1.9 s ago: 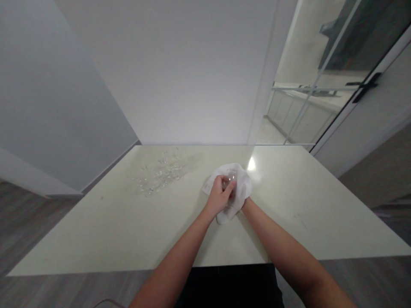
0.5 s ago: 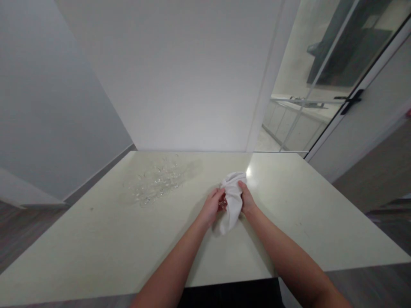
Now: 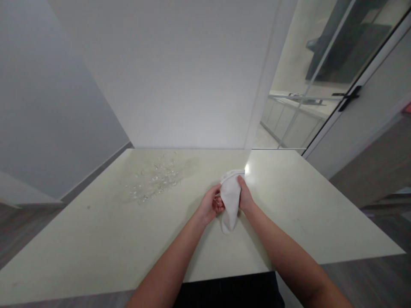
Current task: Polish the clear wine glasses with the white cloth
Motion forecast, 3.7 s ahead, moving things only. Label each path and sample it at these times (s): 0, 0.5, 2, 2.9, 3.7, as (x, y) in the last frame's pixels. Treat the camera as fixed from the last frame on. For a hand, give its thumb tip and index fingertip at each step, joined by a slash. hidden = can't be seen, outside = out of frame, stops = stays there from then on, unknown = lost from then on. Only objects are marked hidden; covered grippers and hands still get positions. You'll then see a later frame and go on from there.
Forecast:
left hand: (224, 187)/(224, 194) (226, 194)/(225, 194) (229, 194)/(230, 199) (223, 199)/(217, 197) (229, 203)/(220, 192)
right hand: (237, 177)/(229, 181) (237, 176)/(231, 182) (233, 181)/(226, 182) (227, 186)/(223, 185) unknown

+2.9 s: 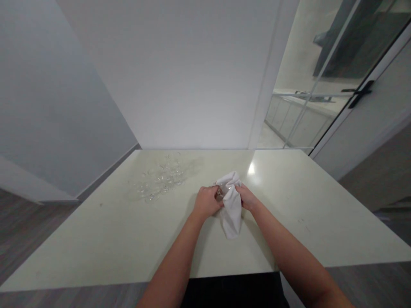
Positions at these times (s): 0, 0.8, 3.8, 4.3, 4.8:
white cloth: (231, 205) hidden (236, 220) (240, 218) (234, 201)
clear wine glass: (222, 193) (223, 196) (221, 194) (220, 193) (215, 185)
left hand: (227, 199)/(221, 196) (232, 202)/(223, 191) (231, 194)/(225, 188) (233, 194)/(226, 187) (216, 179)/(217, 176)

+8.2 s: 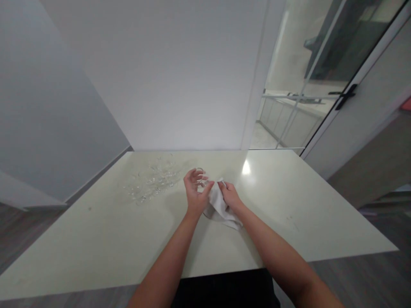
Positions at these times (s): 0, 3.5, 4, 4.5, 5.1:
white cloth: (219, 206) hidden (224, 206) (229, 203) (227, 197)
clear wine glass: (204, 181) (252, 167) stops
clear wine glass: hidden (162, 171) (216, 184) (224, 187) (221, 186)
left hand: (213, 183)/(195, 170) (173, 169)/(164, 163) (217, 187)/(217, 176) (228, 197)/(221, 177) (225, 198)/(223, 181)

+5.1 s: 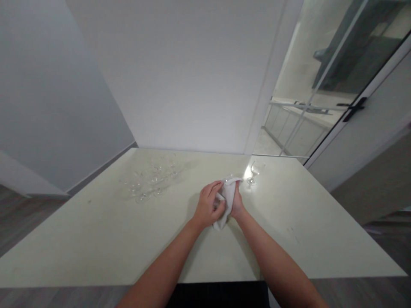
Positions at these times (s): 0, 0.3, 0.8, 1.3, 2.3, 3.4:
white cloth: (227, 202) (223, 206) (225, 188) (224, 193) (226, 189) (224, 205)
clear wine glass: (222, 190) (219, 189) (218, 192) (218, 186) (208, 188) (217, 193)
left hand: (224, 202)/(224, 185) (221, 198)/(217, 182) (220, 198)/(217, 179) (218, 195)/(212, 178) (217, 190)/(206, 183) (225, 198)/(217, 190)
right hand: (234, 180)/(221, 183) (228, 183)/(220, 185) (234, 179)/(220, 181) (227, 183)/(227, 182) (243, 181)/(228, 179) (218, 193)/(211, 192)

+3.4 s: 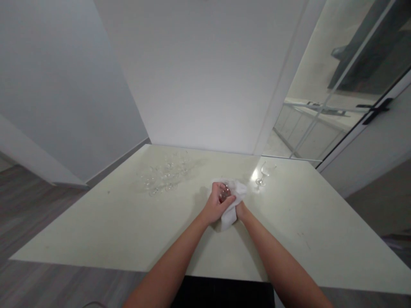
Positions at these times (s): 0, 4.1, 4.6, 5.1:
white cloth: (232, 204) (236, 193) (232, 210) (235, 211)
left hand: (234, 197)/(226, 189) (226, 195)/(224, 192) (221, 191)/(227, 183) (231, 201)/(231, 184)
right hand: (227, 191)/(220, 191) (246, 179)/(238, 179) (227, 194)/(226, 197) (228, 195)/(227, 196)

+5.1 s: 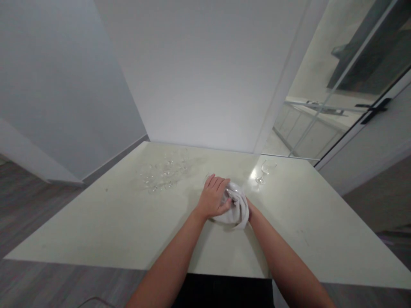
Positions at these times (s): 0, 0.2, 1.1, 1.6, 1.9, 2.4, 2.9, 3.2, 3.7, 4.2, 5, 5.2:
white cloth: (235, 209) (230, 213) (230, 215) (231, 209) (230, 205) (232, 195) (229, 212) (222, 208) (225, 203) (226, 197) (226, 190) (229, 190)
clear wine glass: (225, 192) (219, 193) (217, 192) (219, 194) (221, 191) (225, 189) (222, 186) (215, 185) (221, 185) (213, 183) (213, 184) (215, 180)
left hand: (232, 199)/(231, 182) (228, 193)/(223, 192) (227, 192)/(221, 191) (224, 186)/(222, 193) (227, 186)/(222, 185) (223, 183)/(229, 183) (218, 179)/(225, 176) (223, 182)/(218, 177) (223, 180)/(220, 176) (205, 172)/(214, 177) (204, 175)/(214, 180) (210, 174)/(211, 173)
right hand: (228, 193)/(227, 194) (225, 198)/(227, 202) (222, 199)/(222, 202) (227, 192)/(229, 199) (233, 188)/(229, 188) (222, 197)/(222, 182) (222, 201)/(217, 199) (219, 203)/(218, 197) (221, 197)/(219, 192) (227, 190)/(225, 186) (231, 183)/(226, 181) (236, 180)/(227, 179)

